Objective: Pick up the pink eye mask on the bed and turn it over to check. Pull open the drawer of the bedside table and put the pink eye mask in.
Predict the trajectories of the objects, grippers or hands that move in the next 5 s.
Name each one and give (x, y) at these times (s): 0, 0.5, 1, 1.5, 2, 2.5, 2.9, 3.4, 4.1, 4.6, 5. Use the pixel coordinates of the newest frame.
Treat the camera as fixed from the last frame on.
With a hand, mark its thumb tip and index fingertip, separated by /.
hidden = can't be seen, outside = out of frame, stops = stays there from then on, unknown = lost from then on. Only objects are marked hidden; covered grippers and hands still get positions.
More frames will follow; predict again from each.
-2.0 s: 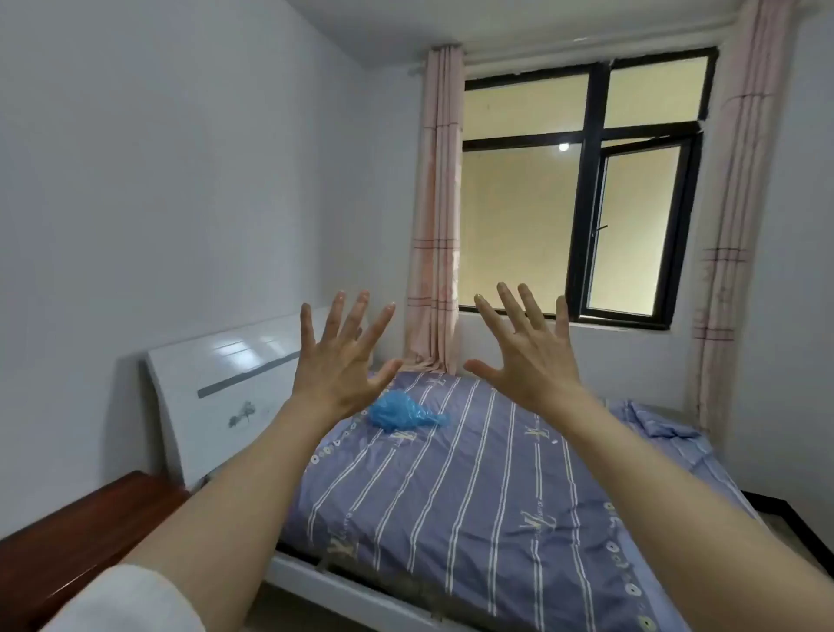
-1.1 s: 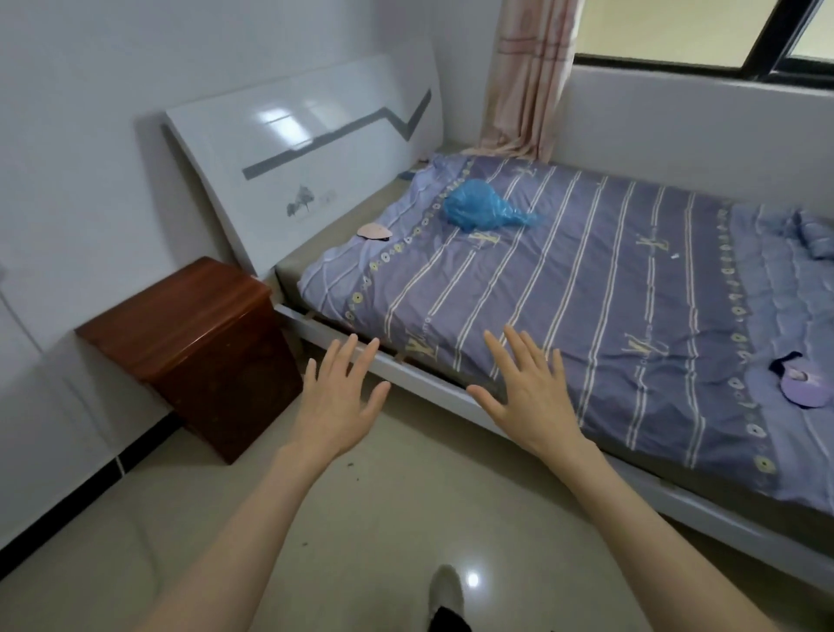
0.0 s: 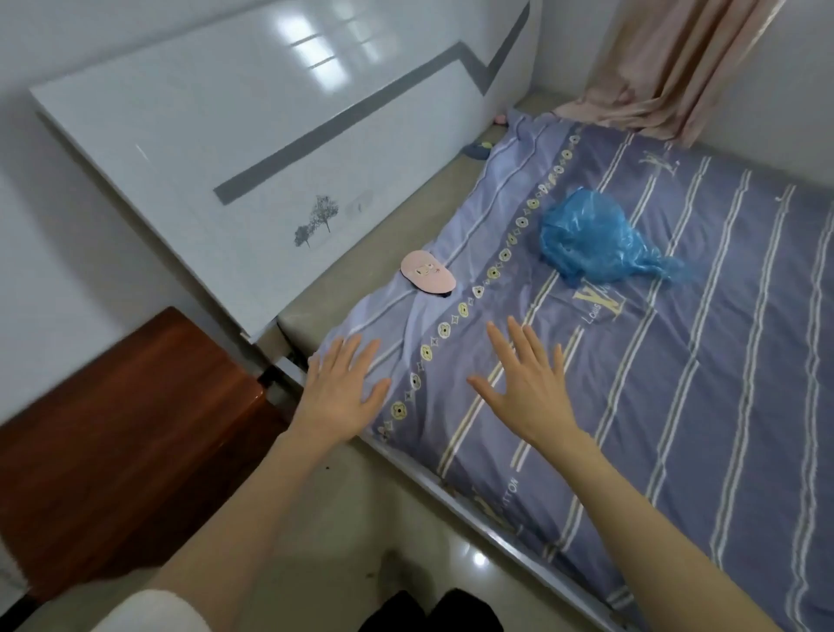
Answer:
pink eye mask: (427, 272) (427, 272) (427, 272) (426, 274) (411, 262) (393, 230) (366, 212) (396, 187) (348, 200) (368, 177) (287, 226)
left hand: (386, 376)/(374, 334) (416, 312)/(411, 291) (440, 296)/(437, 290) (427, 282)/(429, 286) (386, 226)/(396, 232) (355, 200)/(358, 185) (367, 177)/(356, 177) (317, 187)/(325, 225) (323, 190)/(317, 184) (246, 182)/(254, 189) (215, 218)/(218, 192)
right hand: (471, 373)/(492, 319) (463, 315)/(476, 288) (455, 333)/(471, 308) (460, 319)/(469, 306) (420, 253)/(418, 261) (410, 207)/(400, 209) (379, 191)/(362, 189) (427, 193)/(413, 174) (347, 196)/(342, 194) (374, 186)/(374, 179) (288, 223)/(282, 216)

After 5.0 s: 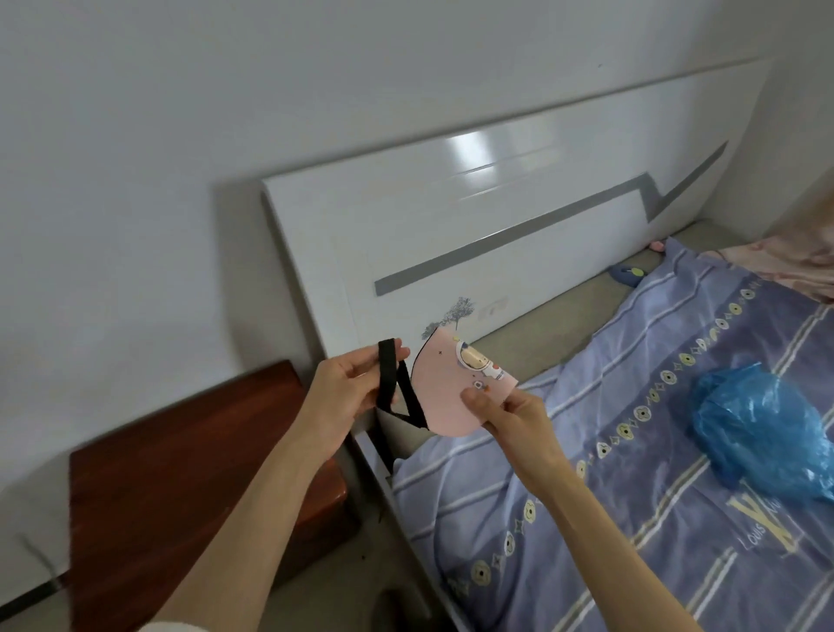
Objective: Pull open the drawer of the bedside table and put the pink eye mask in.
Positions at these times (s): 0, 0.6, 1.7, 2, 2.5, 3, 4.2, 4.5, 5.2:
pink eye mask: (456, 383) (331, 516) outside outside (264, 615) (303, 553) outside (199, 628) (183, 623)
wooden bedside table drawer: hidden (253, 567) (253, 567) (253, 567) (253, 567) (238, 572) (255, 598) (264, 596) (272, 590)
left hand: (391, 365)/(404, 340) (276, 498)/(281, 468) outside outside outside/(167, 629) outside outside outside outside
right hand: (464, 392)/(459, 379) (343, 514)/(331, 500) outside outside (276, 598)/(277, 595) (317, 543)/(311, 542) (271, 621)/(263, 622) (220, 615)/(213, 612) (214, 604)/(214, 600)

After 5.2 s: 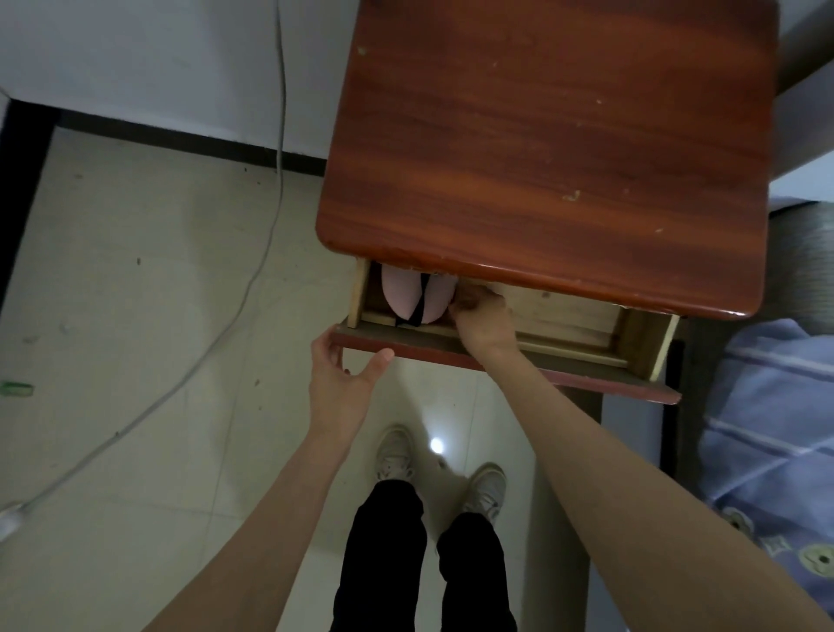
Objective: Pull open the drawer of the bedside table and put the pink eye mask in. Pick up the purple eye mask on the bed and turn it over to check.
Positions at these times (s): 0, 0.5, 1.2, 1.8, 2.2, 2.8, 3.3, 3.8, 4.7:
left hand: (390, 351)/(348, 326) (480, 484)/(472, 389) unknown
right hand: (459, 304)/(452, 297) (588, 538)/(608, 449) unknown

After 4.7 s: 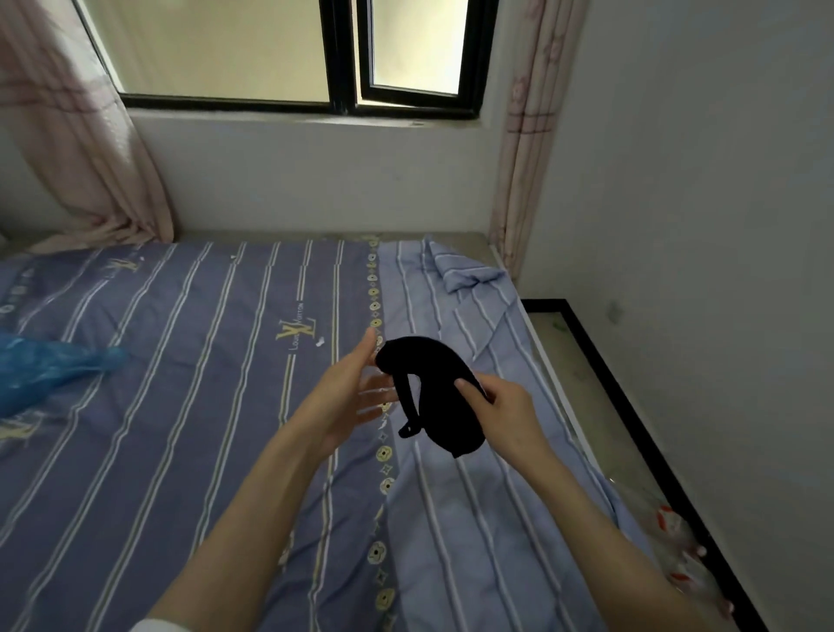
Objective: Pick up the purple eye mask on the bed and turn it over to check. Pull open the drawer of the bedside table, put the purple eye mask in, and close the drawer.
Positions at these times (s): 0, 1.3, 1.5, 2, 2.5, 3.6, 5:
purple eye mask: (440, 391) (437, 358) (351, 374) outside hidden hidden outside
left hand: (381, 336)/(406, 362) (253, 367)/(263, 390) (133, 430)/(148, 410) outside unknown
right hand: (457, 379)/(456, 401) (441, 369)/(442, 356) (361, 382)/(360, 367) outside unknown

